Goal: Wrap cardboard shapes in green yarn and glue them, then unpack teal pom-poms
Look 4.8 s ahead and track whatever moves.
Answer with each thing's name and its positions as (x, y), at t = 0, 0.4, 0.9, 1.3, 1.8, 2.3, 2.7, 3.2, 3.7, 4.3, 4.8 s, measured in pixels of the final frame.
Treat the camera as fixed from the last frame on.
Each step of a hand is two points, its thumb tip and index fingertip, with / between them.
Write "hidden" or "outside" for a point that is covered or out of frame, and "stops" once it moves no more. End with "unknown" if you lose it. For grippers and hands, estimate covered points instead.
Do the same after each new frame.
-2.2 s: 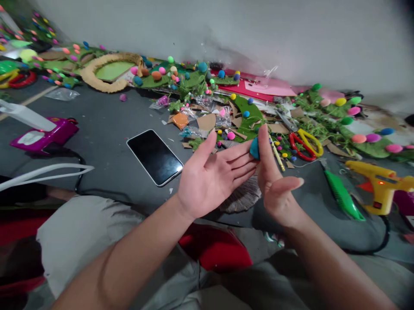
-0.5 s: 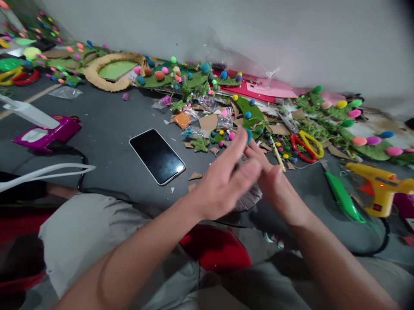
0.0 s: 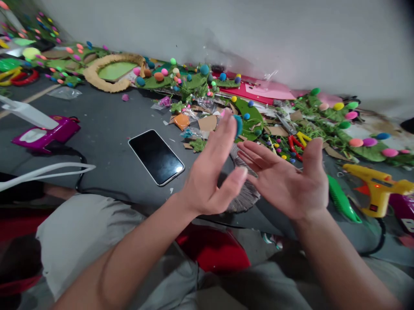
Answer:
teal clay ball: (239, 126) (234, 123) (252, 139) (266, 154) (221, 126) (240, 136) (238, 146) (254, 159) (254, 153) (262, 157) (268, 160)
left hand: (247, 168)/(247, 116) (237, 161)/(243, 117) (247, 177)/(254, 129) (252, 194)/(275, 151) (212, 141)/(222, 117) (236, 157)/(244, 128) (206, 132)/(237, 139) (223, 143)/(259, 156) (217, 137)/(258, 153) (218, 140)/(266, 161) (211, 137)/(266, 158)
right hand: (324, 142)/(249, 144) (310, 145)/(242, 149) (327, 141)/(243, 145) (325, 144)/(240, 145) (336, 141)/(254, 140) (332, 154)/(245, 137) (286, 152)/(276, 130) (255, 160)/(250, 132) (242, 169)/(249, 130) (238, 182)/(237, 138) (287, 141)/(258, 138)

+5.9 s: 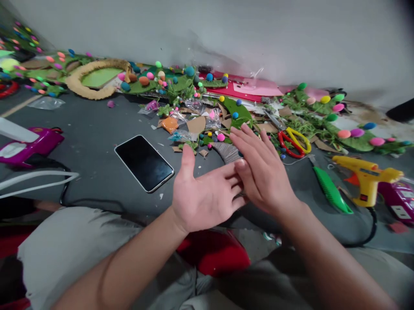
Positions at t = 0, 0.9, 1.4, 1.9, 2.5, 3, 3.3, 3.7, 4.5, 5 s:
teal clay ball: (263, 157) (247, 153) (286, 147) (258, 153) (263, 149) (284, 148) (296, 153) (289, 158) (275, 167) hidden
left hand: (189, 147)/(246, 158) (187, 146)/(259, 160) (182, 144)/(254, 156) (187, 145)/(246, 151) (185, 145)/(246, 150) (184, 144)/(252, 151) (183, 144)/(256, 153) (193, 150)/(253, 168) (245, 253)/(230, 128) (249, 224)/(213, 113)
right hand: (238, 166)/(225, 137) (246, 161)/(236, 132) (298, 127)/(268, 129) (257, 159)/(245, 130) (263, 156)/(251, 127) (287, 135)/(262, 139) (300, 126)/(284, 141) (242, 168)/(229, 147) (286, 135)/(260, 149) (245, 265)/(210, 196)

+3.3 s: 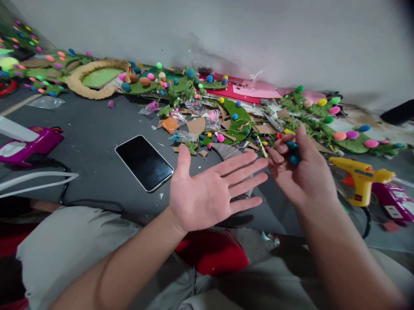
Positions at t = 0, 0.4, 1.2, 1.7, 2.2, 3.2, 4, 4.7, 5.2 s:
teal clay ball: (293, 154) (287, 158) (273, 167) hidden hidden (247, 203) (254, 200) (261, 197) (244, 190)
left hand: (184, 145)/(255, 154) (193, 151)/(251, 168) (244, 251)/(230, 129) (248, 222)/(214, 115) (248, 210)/(221, 124) (240, 204)/(214, 128) (242, 197)/(216, 126) (233, 243)/(220, 131) (248, 208)/(224, 131)
right hand: (297, 128)/(282, 143) (242, 168)/(229, 148) (284, 137)/(258, 150) (244, 259)/(210, 195) (227, 251)/(201, 197) (258, 205)/(230, 187) (253, 237)/(229, 195) (278, 170)/(253, 169) (258, 175)/(249, 166)

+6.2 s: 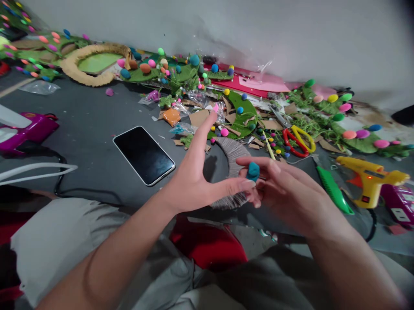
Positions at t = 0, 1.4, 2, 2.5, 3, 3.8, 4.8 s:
teal clay ball: (253, 172) (265, 172) (263, 202) (243, 196) (240, 139) (224, 110) (198, 108)
left hand: (247, 193)/(228, 115) (212, 222)/(228, 121) (204, 213)/(239, 126) unknown
right hand: (265, 166)/(242, 161) (268, 163)/(248, 168) (256, 210)/(255, 180) (241, 210)/(227, 179) (245, 129)/(224, 130) (220, 131)/(224, 96) (236, 116)/(250, 105)

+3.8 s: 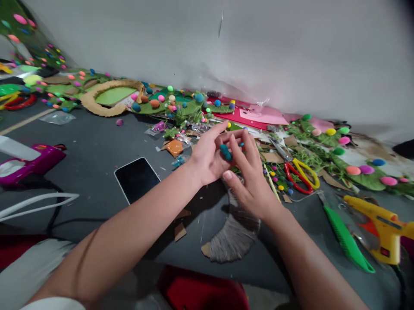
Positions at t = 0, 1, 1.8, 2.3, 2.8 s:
teal clay ball: (226, 152) (201, 150) (219, 182) (219, 176) (217, 177)
left hand: (229, 121)/(248, 126) (189, 108)/(227, 116) (234, 148)/(245, 148) (211, 129)/(243, 133) (222, 136)/(243, 142)
right hand: (222, 174)/(226, 140) (237, 163)/(251, 150) (219, 172)/(250, 136) (213, 177)/(248, 135) (211, 178)/(251, 134)

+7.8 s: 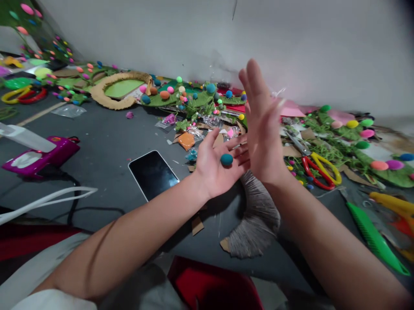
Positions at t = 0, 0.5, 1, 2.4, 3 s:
teal clay ball: (226, 160) (222, 157) (218, 155) (179, 165) (178, 169)
yellow hot glue gun: (401, 214) (401, 214) (401, 214) (355, 179) (281, 164)
left hand: (222, 131)/(252, 133) (217, 123)/(249, 101) (217, 122)/(236, 120) (173, 127)/(199, 123) (172, 131)/(200, 126)
right hand: (268, 105)/(241, 57) (182, 186)/(177, 115) (224, 124)/(214, 74) (344, 189)/(354, 211) (271, 168)/(270, 180)

